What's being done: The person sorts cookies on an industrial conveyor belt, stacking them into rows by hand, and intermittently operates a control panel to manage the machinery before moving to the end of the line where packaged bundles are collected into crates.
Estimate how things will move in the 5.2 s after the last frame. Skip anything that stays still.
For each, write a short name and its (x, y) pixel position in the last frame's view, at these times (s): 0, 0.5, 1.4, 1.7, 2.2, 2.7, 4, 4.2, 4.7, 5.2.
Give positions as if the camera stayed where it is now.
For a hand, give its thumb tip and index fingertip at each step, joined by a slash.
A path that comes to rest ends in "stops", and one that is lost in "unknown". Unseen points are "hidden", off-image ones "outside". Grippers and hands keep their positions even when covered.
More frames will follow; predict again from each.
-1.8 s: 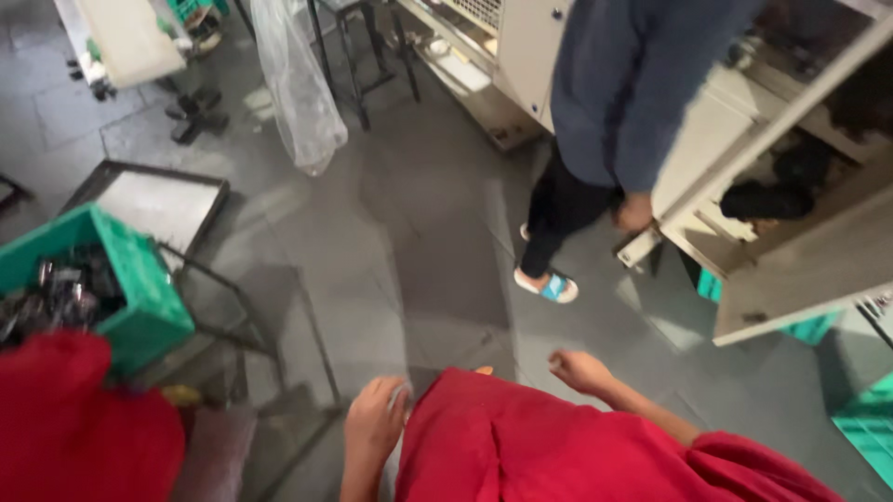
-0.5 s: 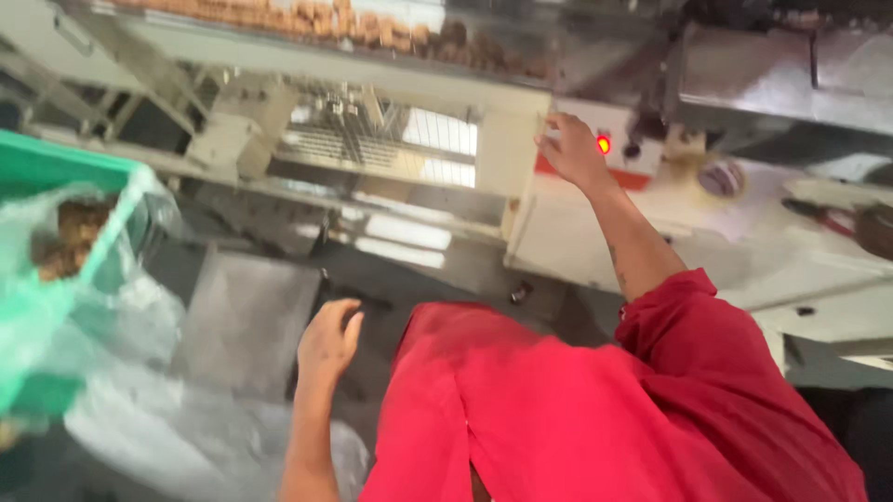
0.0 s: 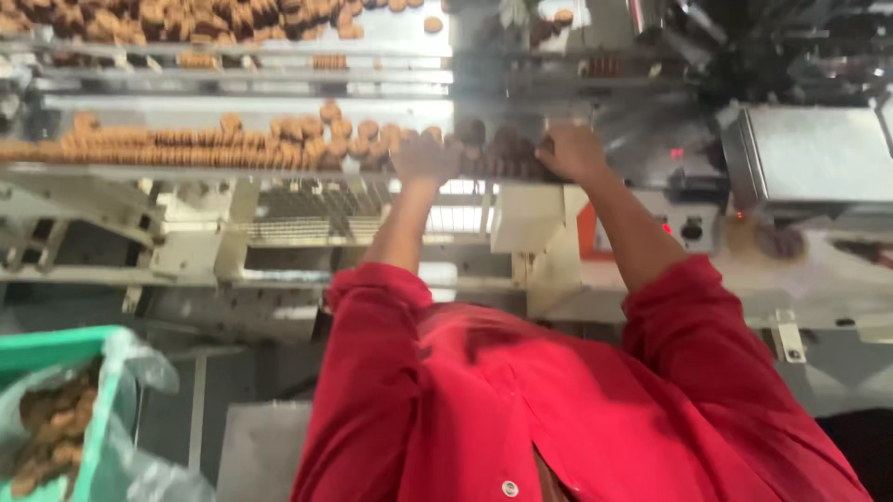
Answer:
small stack of brown cookies: hidden (455, 136) (386, 164) (433, 62) (435, 79) hidden hidden hidden hidden hidden
small stack of brown cookies: hidden hidden hidden hidden hidden (392, 139) (346, 124) (346, 128) (343, 101) (311, 121)
left hand: (456, 133)/(433, 132) (464, 158)/(434, 124) (378, 131)/(409, 122) (301, 105)/(312, 92) (340, 135)/(339, 116) (407, 149)/(399, 136) (354, 119)/(354, 115) (355, 128)/(352, 116) (334, 93)/(349, 84) (305, 116)/(314, 98)
right hand: (538, 145)/(550, 139) (519, 161)/(520, 152) (388, 172)/(381, 131) (427, 59)/(431, 50) (474, 53)/(503, 29) (518, 122)/(526, 112) (423, 42)/(433, 32) (436, 118)/(445, 102) (385, 147)/(387, 135) (353, 140)/(358, 124)

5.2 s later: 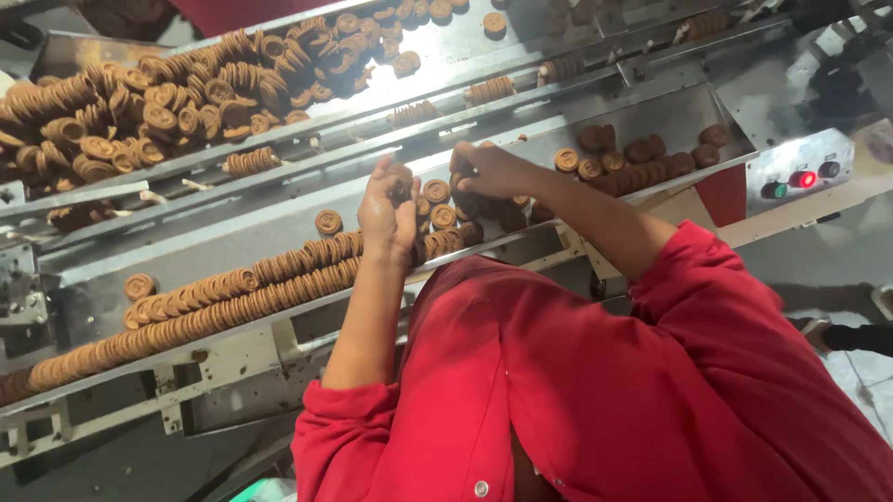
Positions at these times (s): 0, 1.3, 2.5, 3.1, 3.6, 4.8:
small stack of brown cookies: (396, 183) (651, 41) hidden hidden hidden hidden
stack of round brown cookies: hidden hidden (622, 153) (581, 161) (594, 171) (351, 242)
left hand: (393, 179)/(387, 156) (544, 185)/(530, 165) (638, 153)/(625, 147) (589, 153)/(581, 141) (570, 178)/(579, 151) (342, 214)/(357, 193)
right hand: (460, 187)/(456, 168) (649, 43)/(648, 26) (711, 178)/(708, 168) (656, 175)/(645, 160) (591, 177)/(594, 152) (347, 256)/(337, 202)

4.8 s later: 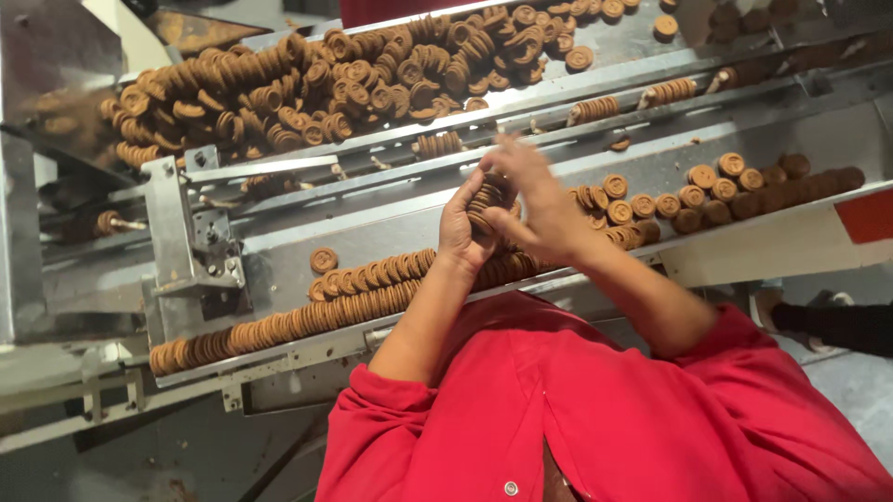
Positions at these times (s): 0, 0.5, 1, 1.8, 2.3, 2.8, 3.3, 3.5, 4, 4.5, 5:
stack of round brown cookies: (487, 204) (469, 223) (511, 219) (534, 116) hidden hidden hidden hidden hidden hidden hidden
small stack of brown cookies: hidden hidden hidden hidden hidden (342, 109) (360, 158) (373, 208) (366, 149) hidden hidden
left hand: (475, 178)/(490, 160) (473, 186)/(489, 171) (509, 184)/(525, 166) (371, 136)/(356, 115) (360, 123)/(328, 97) (353, 119)/(333, 98) (351, 148)/(349, 135) (364, 182)/(382, 172) (298, 209)/(301, 190) (332, 232)/(297, 220) (307, 212)/(293, 209)
right hand: (494, 214)/(496, 161) (534, 180)/(530, 173) (574, 176)/(583, 166) (511, 118)/(516, 100) (415, 113)/(428, 90) (383, 98)/(389, 84) (385, 123)/(385, 104) (364, 213)/(343, 172) (359, 150)/(356, 133) (338, 174)/(351, 122) (451, 210)/(446, 156)

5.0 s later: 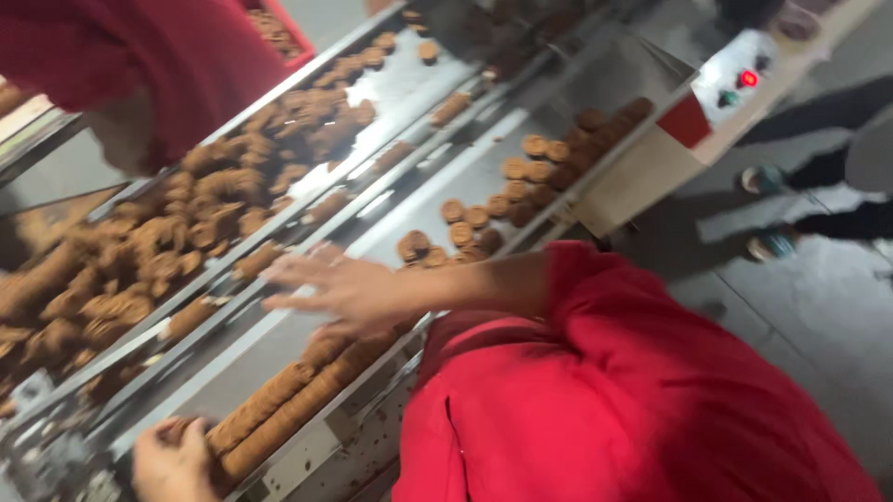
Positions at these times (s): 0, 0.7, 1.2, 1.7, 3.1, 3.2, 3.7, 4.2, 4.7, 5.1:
small stack of brown cookies: hidden hidden (511, 176) (525, 171) (465, 220) (468, 228) (417, 292) (243, 316) hidden hidden
left hand: (196, 412)/(180, 418) (434, 234)/(422, 227) (516, 177)/(517, 176) (533, 168)/(530, 141) (459, 232)/(455, 211) (459, 227)/(456, 210) (394, 260)/(401, 246) (237, 431)/(201, 411) (304, 376)/(278, 361) (360, 343)/(331, 321)
right hand: (320, 339)/(281, 299) (666, 142)/(697, 117) (598, 130)/(597, 97) (615, 113)/(612, 99) (539, 165)/(534, 154) (539, 165)/(535, 154) (424, 305)/(386, 283) (244, 337)/(227, 325) (285, 247)/(266, 211) (427, 276)/(424, 262)

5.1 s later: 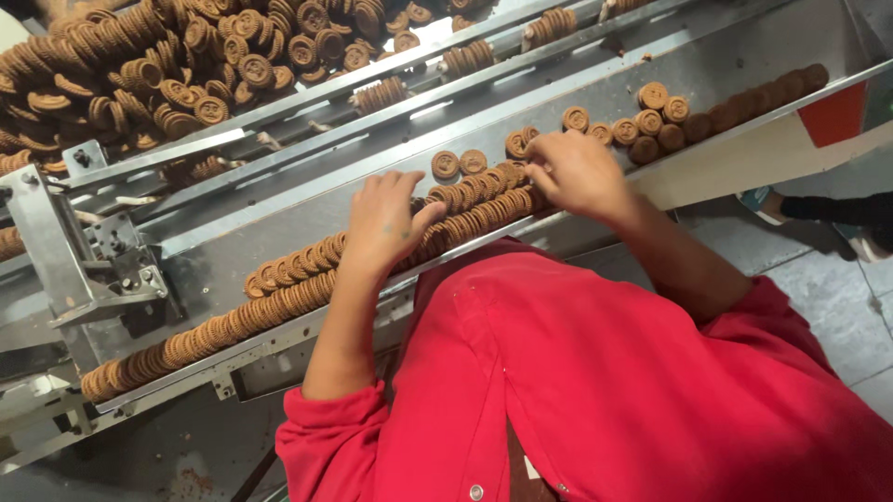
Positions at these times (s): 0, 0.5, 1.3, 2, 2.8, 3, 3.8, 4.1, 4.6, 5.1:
small stack of brown cookies: (488, 181) (488, 181) (492, 175) (558, 25) hidden hidden hidden hidden hidden hidden
handful of round brown cookies: hidden hidden hidden (429, 206) (413, 206) (393, 214) (532, 117) (545, 131) (519, 145) (511, 133)
left hand: (441, 207)/(420, 173) (489, 205)/(470, 171) (481, 186)/(468, 170) (444, 207)/(432, 194) (420, 207)/(410, 197) (410, 209)/(401, 200) (554, 115)/(544, 80) (561, 137)/(553, 90) (535, 151)/(515, 111) (522, 145)/(518, 115)
right hand: (531, 172)/(533, 157) (527, 174)/(532, 151) (492, 197)/(483, 167) (552, 33)/(548, 7) (431, 221)/(424, 195) (476, 97)/(477, 85) (550, 98)/(543, 88) outside outside (886, 115)/outside

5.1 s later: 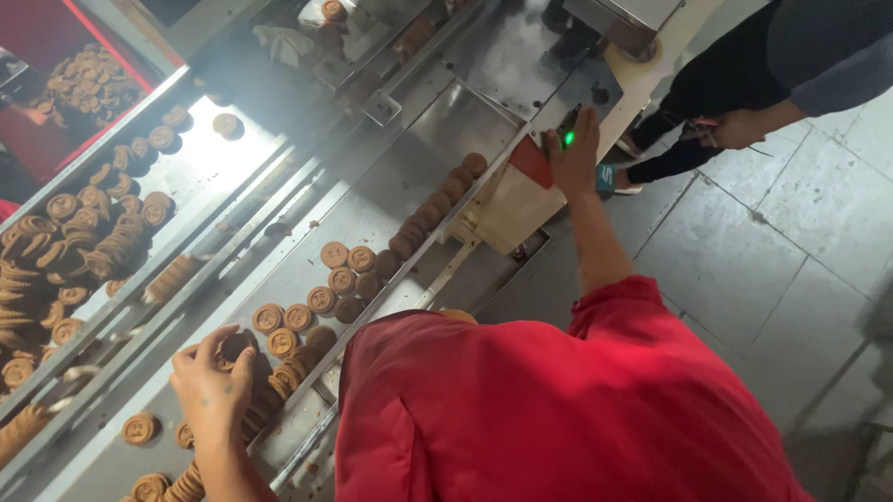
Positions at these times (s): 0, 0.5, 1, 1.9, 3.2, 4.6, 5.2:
handful of round brown cookies: (232, 351) (233, 344) (246, 344) (179, 453) (184, 443) (205, 409) (241, 349)
left hand: (251, 353)/(230, 331) (244, 345)/(224, 325) (259, 349)/(246, 321) (195, 443)/(160, 435) (191, 427)/(159, 415) (220, 403)/(181, 393) (254, 356)/(229, 331)
right hand: (551, 134)/(583, 110) (522, 129)/(545, 100) (416, 192)/(422, 177) (315, 157)/(317, 139) (307, 178)/(306, 116) (243, 170)/(228, 149) (343, 274)/(327, 259)

